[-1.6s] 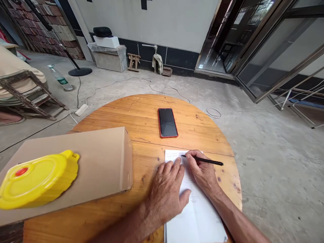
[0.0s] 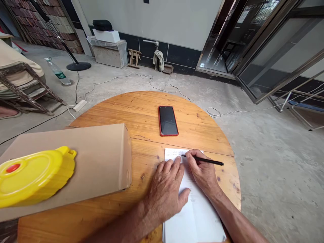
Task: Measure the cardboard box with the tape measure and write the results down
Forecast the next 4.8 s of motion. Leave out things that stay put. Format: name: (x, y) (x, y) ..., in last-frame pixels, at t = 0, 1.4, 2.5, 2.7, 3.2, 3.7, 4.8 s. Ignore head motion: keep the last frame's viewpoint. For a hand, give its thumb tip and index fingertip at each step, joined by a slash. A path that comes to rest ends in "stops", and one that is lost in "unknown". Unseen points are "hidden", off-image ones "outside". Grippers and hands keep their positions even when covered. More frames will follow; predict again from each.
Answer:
black pen: (203, 160) (206, 159) (205, 159) (205, 159) (205, 159) (212, 158) (207, 195)
left hand: (189, 190)/(184, 166) (189, 190)/(184, 166) (189, 190)/(184, 167) (189, 189)/(184, 166) (189, 189)/(184, 166) (189, 190)/(184, 166) (184, 212)/(181, 182)
right hand: (189, 154)/(186, 158) (190, 153)/(188, 157) (190, 153)/(188, 157) (190, 152)/(188, 156) (190, 153)/(188, 157) (197, 150)/(194, 152) (202, 172)/(190, 161)

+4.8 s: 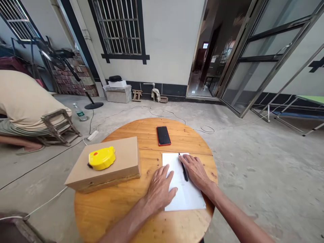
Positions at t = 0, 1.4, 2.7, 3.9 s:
black pen: (183, 168) (174, 172) stops
smartphone in red case: (163, 136) (163, 136) (158, 141) (158, 146)
left hand: (176, 189)/(174, 172) (174, 208)/(170, 188) (174, 207)/(169, 188) (118, 221)/(115, 201)
right hand: (187, 165)/(179, 159) (170, 147)/(171, 143) (160, 150)/(166, 144) (177, 177)/(177, 168)

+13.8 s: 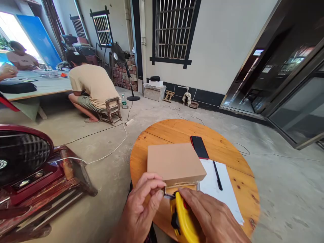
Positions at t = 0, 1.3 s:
yellow tape measure: (186, 219) (164, 137)
left hand: (158, 190)/(163, 187) (150, 165)/(138, 154)

